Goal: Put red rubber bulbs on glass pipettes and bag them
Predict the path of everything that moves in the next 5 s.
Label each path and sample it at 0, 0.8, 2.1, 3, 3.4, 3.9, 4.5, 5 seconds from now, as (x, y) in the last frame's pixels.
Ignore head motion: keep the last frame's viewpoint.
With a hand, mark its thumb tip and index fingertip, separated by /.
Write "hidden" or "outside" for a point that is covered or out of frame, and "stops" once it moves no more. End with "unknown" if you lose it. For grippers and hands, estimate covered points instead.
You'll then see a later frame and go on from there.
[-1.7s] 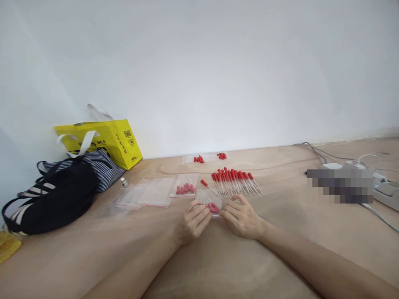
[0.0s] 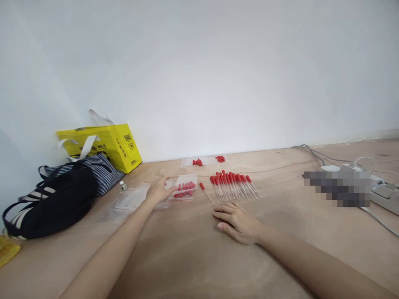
clear zip bag: hidden (192, 234) (234, 228) (231, 227) (229, 227) (232, 223) (230, 223) (225, 226)
glass pipette with red bulb: (206, 193) (206, 193) (206, 193) (206, 193) (206, 193) (210, 194) (198, 206) (215, 221)
left hand: (178, 190)/(173, 181) (166, 255)/(180, 251) (217, 234)/(225, 238) (218, 228)/(222, 230) (217, 229)/(222, 231) (204, 189)/(204, 189) (185, 203)/(191, 204) (210, 224)/(210, 224)
right hand: (219, 227)/(211, 218) (223, 243)/(213, 211) (227, 258)/(216, 216) (225, 257)/(217, 206) (224, 251)/(217, 215) (232, 248)/(225, 213) (231, 247)/(222, 210) (222, 252)/(215, 210)

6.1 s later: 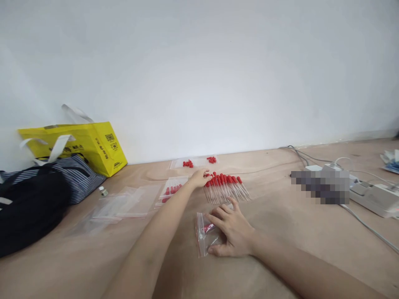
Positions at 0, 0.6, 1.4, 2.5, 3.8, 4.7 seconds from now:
glass pipette with red bulb: (208, 184) (175, 206) (192, 236) (209, 234) hidden hidden
glass pipette with red bulb: hidden hidden hidden hidden (213, 179) (187, 229)
left hand: (213, 178)/(211, 172) (167, 197)/(164, 193) (184, 232)/(179, 230) (203, 237)/(209, 236) (210, 165)/(210, 167) (178, 223)/(176, 223)

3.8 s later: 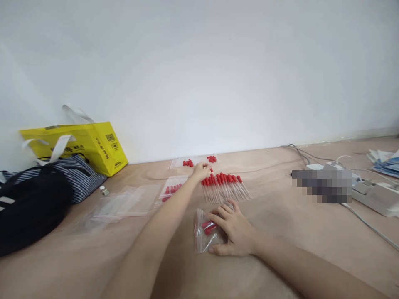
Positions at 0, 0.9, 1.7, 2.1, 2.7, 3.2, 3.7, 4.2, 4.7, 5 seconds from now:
glass pipette with red bulb: (213, 179) (187, 228) (208, 230) (211, 229) hidden hidden hidden hidden hidden hidden
glass pipette with red bulb: hidden hidden hidden hidden (213, 183) (188, 186) (180, 229) (193, 235) (205, 232) (210, 230)
left hand: (210, 164)/(210, 166) (178, 222)/(176, 222) (203, 239)/(202, 235) (203, 224)/(203, 225) (215, 171)/(213, 170) (180, 176)/(179, 180) (170, 220)/(166, 222) (183, 233)/(174, 237) (205, 237)/(197, 235) (204, 238)/(209, 228)

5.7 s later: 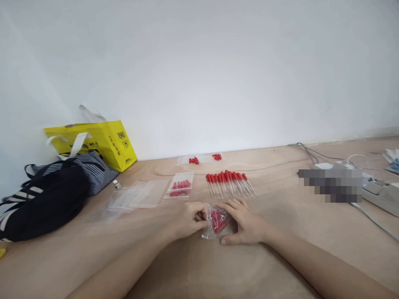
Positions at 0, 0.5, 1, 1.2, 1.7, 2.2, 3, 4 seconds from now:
glass pipette with red bulb: hidden hidden hidden (212, 183) (190, 192) (188, 223) (207, 224) (215, 223)
left hand: (207, 221)/(206, 221) (211, 172)/(210, 171) (207, 174)/(206, 173) (211, 176)/(210, 175) (184, 181)/(180, 181) (183, 217)/(177, 218) (201, 234)/(199, 234) (210, 235)/(205, 227)
right hand: (225, 248)/(215, 205) (224, 248)/(214, 207) (223, 247)/(214, 207) (223, 247)/(214, 207) (224, 249)/(214, 207) (224, 249)/(214, 207) (224, 248)/(215, 208) (233, 241)/(222, 201)

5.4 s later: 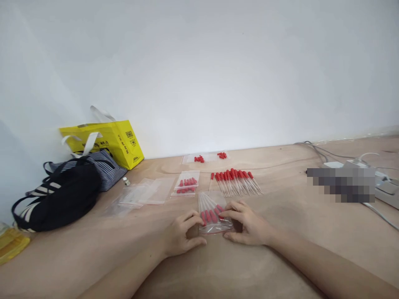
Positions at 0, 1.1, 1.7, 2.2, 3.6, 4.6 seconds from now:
clear zip bag: (214, 213) (212, 209) (211, 210) (210, 210) (185, 181) (184, 180)
left hand: (206, 240)/(206, 228) (196, 225)/(205, 224) (214, 225)/(218, 226) (196, 225)/(202, 224) (177, 177)/(174, 172) (146, 196)/(145, 199)
right hand: (228, 236)/(218, 217) (231, 220)/(231, 228) (225, 225)/(226, 231) (228, 226)/(227, 231) (226, 232)/(231, 235) (227, 232)/(231, 234)

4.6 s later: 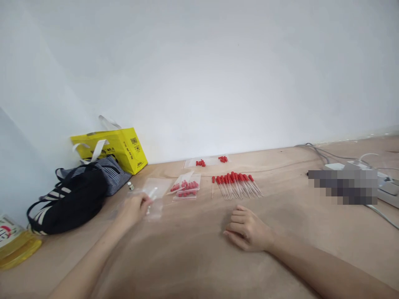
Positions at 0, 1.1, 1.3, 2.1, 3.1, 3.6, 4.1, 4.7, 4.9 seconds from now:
clear zip bag: (155, 198) (225, 225) (227, 226) (225, 227) (230, 229) (230, 224) (229, 221) (228, 216) (228, 216)
left hand: (149, 198)/(149, 202) (220, 221)/(211, 208) (222, 223)/(213, 210) (218, 218)/(218, 222) (220, 221)/(220, 223) (222, 224)/(215, 227) (223, 228)/(230, 212) (212, 189)/(211, 188) (218, 187)/(215, 184)
right hand: (227, 233)/(232, 236) (228, 250)/(220, 207) (222, 255)/(217, 203) (220, 260)/(216, 204) (221, 256)/(214, 209) (230, 245)/(222, 210) (234, 238)/(223, 208) (235, 235)/(226, 207) (235, 237)/(227, 206)

